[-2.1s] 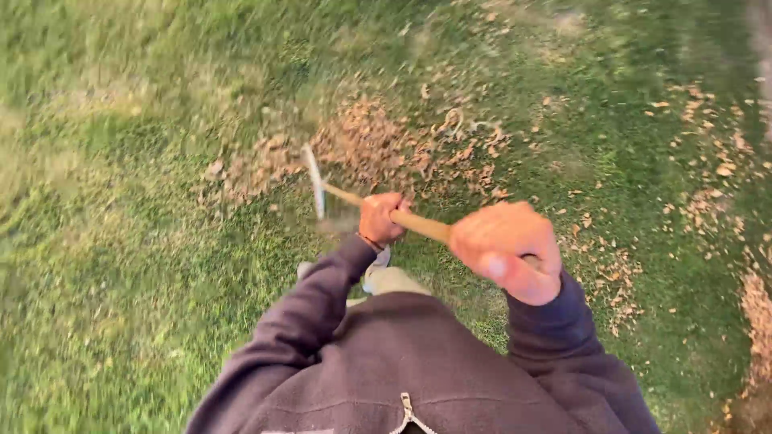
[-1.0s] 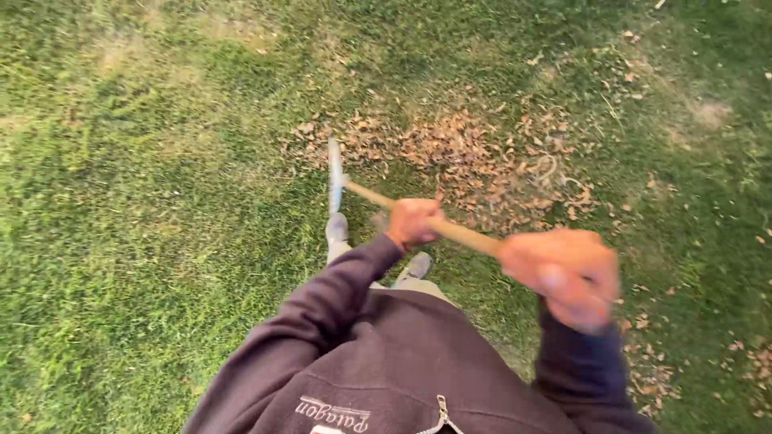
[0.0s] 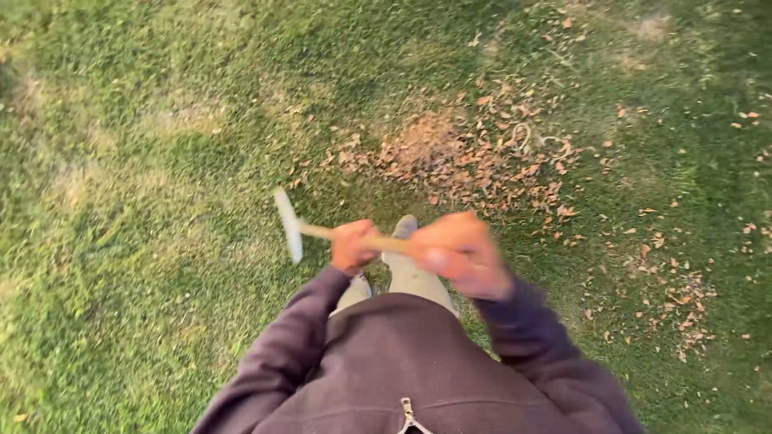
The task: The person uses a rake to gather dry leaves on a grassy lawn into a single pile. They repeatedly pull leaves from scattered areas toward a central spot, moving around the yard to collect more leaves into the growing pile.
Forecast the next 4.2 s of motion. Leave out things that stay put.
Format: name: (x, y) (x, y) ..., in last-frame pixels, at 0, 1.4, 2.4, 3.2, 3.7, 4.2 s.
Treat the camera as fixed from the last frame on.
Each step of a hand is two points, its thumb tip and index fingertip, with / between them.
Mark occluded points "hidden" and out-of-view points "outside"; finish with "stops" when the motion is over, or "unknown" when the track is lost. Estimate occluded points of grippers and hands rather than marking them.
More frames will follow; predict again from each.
wooden-handled rake with white head: (362, 240) (419, 100) (314, 28) outside (324, 45) (460, 52)
pile of dry brown leaves: (452, 154) (447, 80) (446, 79) (446, 79) (446, 79) (497, 74)
left hand: (383, 252)/(373, 236) (452, 129)/(440, 132) (361, 80)/(356, 84) (364, 49)/(355, 56) (358, 94)/(346, 96) (470, 109)/(460, 109)
right hand: (423, 260)/(444, 284) (463, 73)/(487, 98) outside outside outside outside/(534, 29)

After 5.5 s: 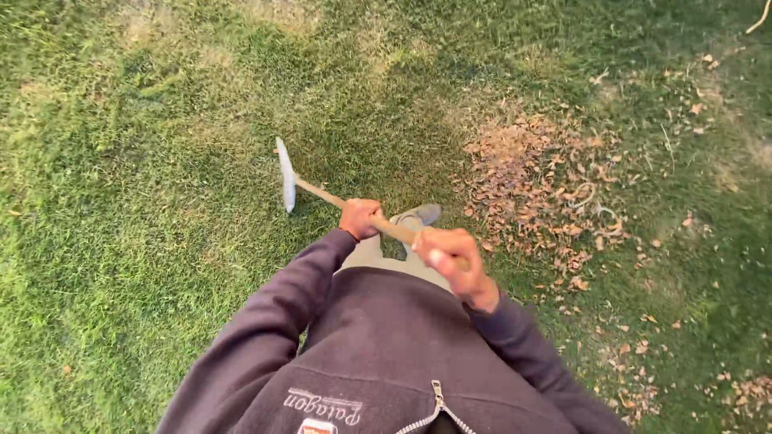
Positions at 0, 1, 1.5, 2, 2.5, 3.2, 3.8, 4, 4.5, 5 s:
wooden-handled rake with white head: (368, 217) (466, 293) (530, 360) (574, 375) (528, 366) outside (763, 362) outside (681, 307) outside
pile of dry brown leaves: (533, 183) (533, 183) (533, 183) (623, 327) (706, 361) outside outside outside outside outside
left hand: (389, 218)/(378, 220) (487, 271)/(473, 264) (522, 340)/(519, 315) (556, 325)/(543, 329) (506, 333)/(493, 333) (771, 359)/(761, 363) (729, 335)/(717, 335) outside (640, 278)/(627, 281) outside
right hand: (443, 257)/(444, 273) (583, 372)/(580, 388) outside outside outside outside outside outside outside outside

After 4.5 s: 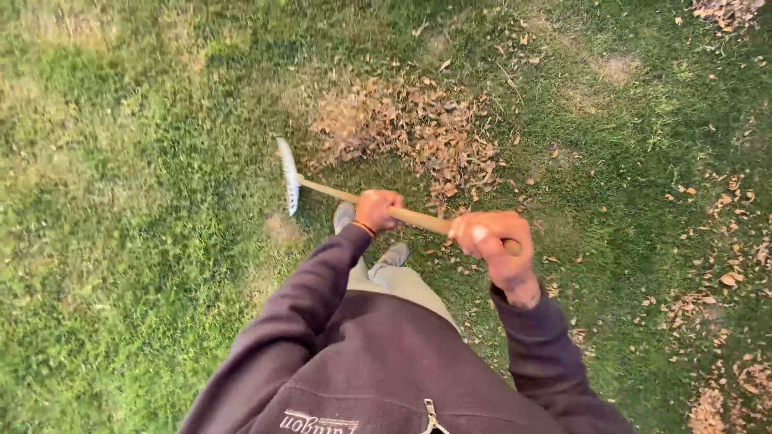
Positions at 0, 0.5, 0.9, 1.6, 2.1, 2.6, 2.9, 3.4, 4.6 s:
wooden-handled rake with white head: (388, 211) (471, 173) (405, 130) (456, 50) outside (446, 60) (613, 23) (484, 146) (665, 100)
pile of dry brown leaves: (410, 127) (382, 27) (447, 9) (447, 9) outside outside outside (673, 15) outside
left hand: (408, 200)/(397, 206) (493, 195)/(488, 191) (417, 146)/(409, 151) (468, 95)/(455, 97) (550, 26)/(538, 30) (458, 95)/(445, 101) (603, 47)/(585, 63) (464, 146)/(450, 159) (634, 102)/(618, 120)
right hand: (495, 230)/(489, 254) (629, 276)/(605, 307) (501, 116)/(495, 130) outside outside (591, 25)/(578, 17) (752, 29)/(754, 56) (610, 135)/(621, 165) outside

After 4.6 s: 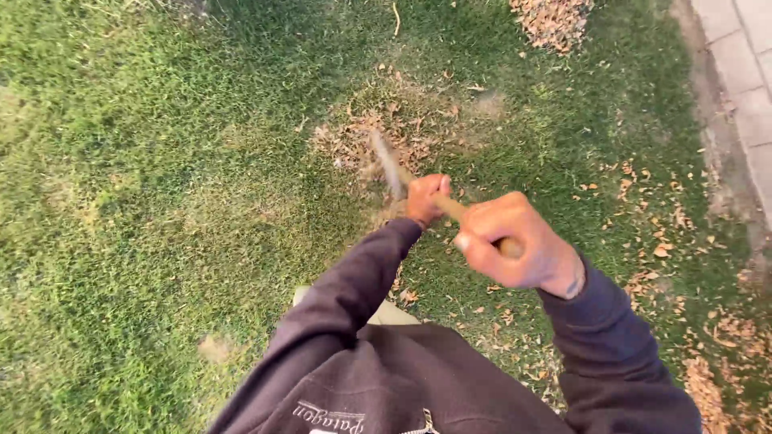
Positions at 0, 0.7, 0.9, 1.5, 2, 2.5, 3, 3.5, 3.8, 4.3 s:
wooden-handled rake with white head: (434, 199) (377, 147) (421, 85) (417, 87) (555, 65) (493, 180) (482, 283) (545, 306) (540, 369) (547, 400)
pile of dry brown leaves: (384, 139) (388, 24) outside (419, 99) (419, 99) (419, 99) (419, 99) (607, 290) (667, 342) (532, 305)
left hand: (446, 179)/(442, 194) (393, 163)/(386, 171) (438, 104)/(432, 120) (419, 111)/(413, 119) (530, 85)/(523, 100) (485, 176)/(478, 183) (478, 263)/(469, 262) (514, 254)/(509, 268) (507, 310)/(499, 320) (523, 333)/(515, 342)
right hand: (463, 234)/(501, 263) (443, 88)/(441, 120) (462, 24)/(489, 64) (517, 25)/(524, 39) outside (629, 147)/(638, 163) (646, 281)/(613, 287) (689, 369)/(714, 365) (751, 430)/(752, 424) outside

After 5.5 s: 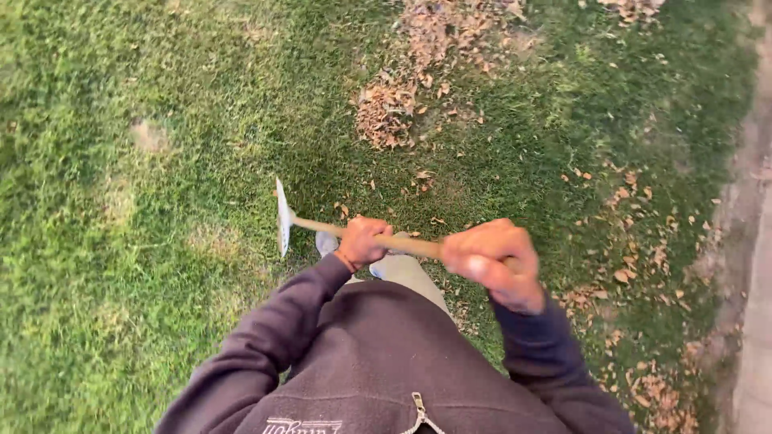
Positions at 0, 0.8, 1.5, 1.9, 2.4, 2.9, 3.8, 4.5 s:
wooden-handled rake with white head: (375, 240) (499, 199) (534, 132) (501, 158) (686, 75) (633, 103) (515, 64) outside
pile of dry brown leaves: (440, 42) (440, 42) outside outside outside (453, 8) stops
left hand: (390, 226)/(380, 239) (496, 191)/(485, 198) (524, 142)/(508, 161) (479, 167)/(469, 181) (631, 104)/(623, 111) (587, 116)/(578, 134) (492, 84)/(484, 98) (520, 53)/(509, 59)
right hand: (473, 269)/(497, 280) (683, 268)/(696, 275) (707, 177)/(730, 209) (615, 135)/(625, 156) outside outside (641, 26)/(649, 50) outside

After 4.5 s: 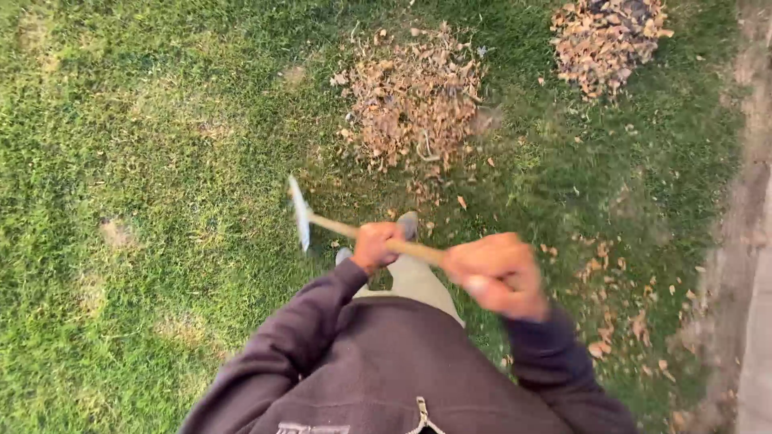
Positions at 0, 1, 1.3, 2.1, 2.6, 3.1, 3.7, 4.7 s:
wooden-handled rake with white head: (386, 244) (437, 200) (521, 155) (479, 63) (406, 46) outside outside outside
pile of dry brown leaves: (410, 96) (410, 96) (515, 56) outside outside outside (495, 4) (495, 4)
left hand: (407, 245)/(398, 248) (427, 196)/(416, 208) (507, 160)/(495, 169) (490, 94)/(477, 108) (417, 93)/(403, 101) (540, 1)/(526, 22) (462, 38)/(449, 44) outside
right hand: (467, 286)/(488, 303) (520, 207)/(535, 230) (608, 174)/(638, 201) (534, 18)/(567, 63) outside/(517, 6) outside outside outside

